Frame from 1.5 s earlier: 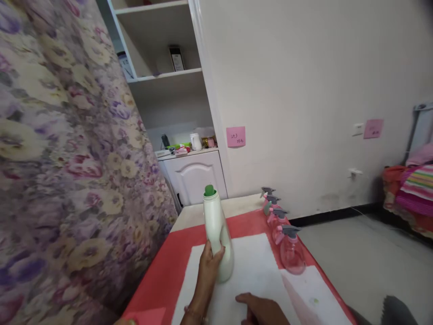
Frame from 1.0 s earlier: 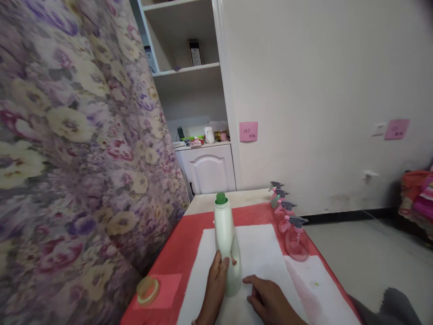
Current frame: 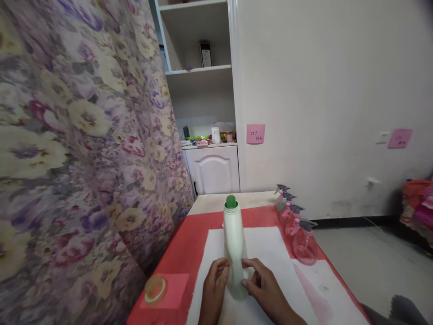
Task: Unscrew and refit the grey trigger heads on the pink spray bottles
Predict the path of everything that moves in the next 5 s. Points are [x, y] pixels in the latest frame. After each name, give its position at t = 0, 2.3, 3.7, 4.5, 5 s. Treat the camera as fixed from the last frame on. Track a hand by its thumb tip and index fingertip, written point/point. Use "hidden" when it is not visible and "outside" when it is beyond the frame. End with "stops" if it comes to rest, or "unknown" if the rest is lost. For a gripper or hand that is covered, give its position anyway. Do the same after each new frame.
pale green detergent jug: [235, 246] [235, 241] [237, 225] stops
pink spray bottle: [305, 247] [301, 247] [279, 264] [276, 270] [277, 272]
grey trigger head: [306, 225] [305, 227] [277, 239] [273, 241] [272, 246]
left hand: [228, 267]/[229, 260] [239, 274]/[235, 262] [233, 252]/[228, 245] [279, 281]/[267, 257] [279, 267]/[271, 252]
right hand: [246, 281]/[240, 264] [296, 257]/[305, 237] [276, 278]/[282, 244] [275, 284]/[283, 260] [276, 288]/[276, 254]

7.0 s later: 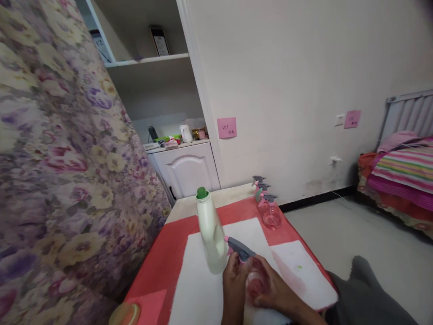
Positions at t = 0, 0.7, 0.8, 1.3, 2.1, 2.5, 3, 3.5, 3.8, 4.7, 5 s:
grey trigger head: [239, 248] [241, 251] [240, 249] [239, 250] [239, 250] [237, 250] [242, 250] [238, 250] [242, 249] [217, 235] [211, 238]
left hand: [251, 259]/[249, 258] [251, 261]/[247, 259] [251, 260]/[248, 257] [249, 260]/[245, 259] [249, 260]/[244, 261] [246, 260]/[241, 257] [250, 263]/[246, 257] [248, 260]/[242, 259] [248, 264]/[243, 251] [228, 245]/[223, 235] [225, 250]/[219, 240]
right hand: [258, 307]/[251, 258] [250, 299]/[252, 261] [254, 308]/[250, 259] [252, 302]/[251, 265] [253, 305]/[249, 262] [249, 300]/[251, 262] [258, 312]/[246, 263] [248, 307]/[248, 269] [252, 309]/[249, 270] stops

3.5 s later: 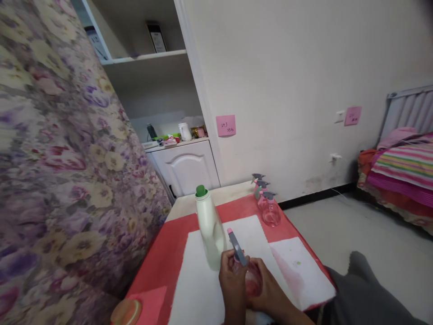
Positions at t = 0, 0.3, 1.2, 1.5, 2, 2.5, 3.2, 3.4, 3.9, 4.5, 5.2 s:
pink spray bottle: [252, 281] [253, 281] [250, 280] [251, 280] [252, 281] [254, 280] [245, 230] [232, 205] [215, 189] [212, 187] [209, 187]
grey trigger head: [237, 247] [241, 246] [216, 233] [210, 236] [188, 247] [187, 252] [192, 262] stops
left hand: [246, 256]/[240, 256] [247, 261]/[242, 248] [227, 242]/[222, 232] [223, 247]/[217, 238] [202, 256]/[196, 245] [181, 262]/[186, 259] [181, 277]/[188, 260] stops
right hand: [246, 302]/[247, 265] [251, 304]/[248, 266] [253, 303]/[250, 266] [252, 303]/[251, 265] [254, 304]/[252, 265] [256, 303]/[252, 264] [245, 241]/[247, 217] [233, 216]/[233, 194] [223, 196]/[213, 180] [222, 192]/[207, 180] [221, 187]/[203, 179]

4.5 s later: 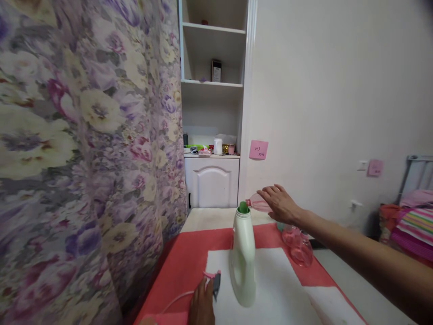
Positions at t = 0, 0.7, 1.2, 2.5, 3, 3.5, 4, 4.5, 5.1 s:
pink spray bottle: [262, 202] [260, 201] [260, 201] [257, 196] [254, 197] [252, 199] [251, 201] [254, 202] [284, 239]
right hand: [271, 210]/[257, 193] [272, 205]/[256, 192] [273, 201]/[255, 192] [267, 193]/[252, 190] [260, 193]/[248, 191] [255, 195]/[244, 194] [256, 198]/[244, 197] [260, 198]/[248, 195] [287, 251]/[283, 226]

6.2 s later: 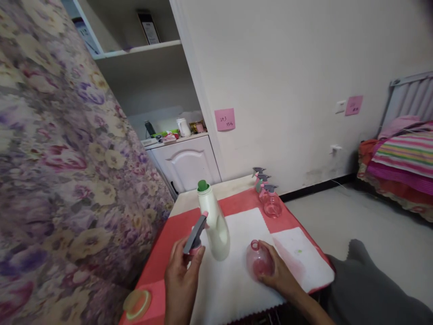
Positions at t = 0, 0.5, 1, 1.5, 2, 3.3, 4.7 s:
grey trigger head: [196, 234] [215, 220] [240, 228] [248, 236] [250, 234] [254, 234] [253, 236]
left hand: [203, 246]/[197, 237] [229, 227]/[221, 223] [251, 235]/[244, 230] [257, 243]/[255, 240] [257, 243]/[254, 240] [259, 248]/[259, 239] [257, 258]/[259, 240]
right hand: [262, 277]/[260, 243] [261, 277]/[260, 242] [261, 273]/[260, 241] [263, 275]/[260, 241] [260, 271]/[259, 241] [261, 273]/[259, 240] [255, 249]/[248, 244]

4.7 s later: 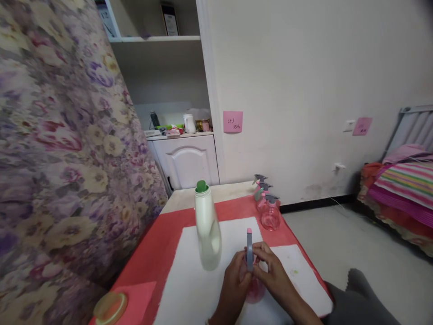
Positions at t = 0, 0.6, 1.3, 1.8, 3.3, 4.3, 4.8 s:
left hand: [251, 275]/[256, 255] [252, 273]/[252, 255] [253, 272]/[251, 256] stops
right hand: [251, 265]/[243, 258] [251, 266]/[253, 260] [252, 270]/[250, 257] [251, 267]/[249, 256] [252, 272]/[250, 248] [250, 269]/[248, 252] [250, 267]/[247, 258]

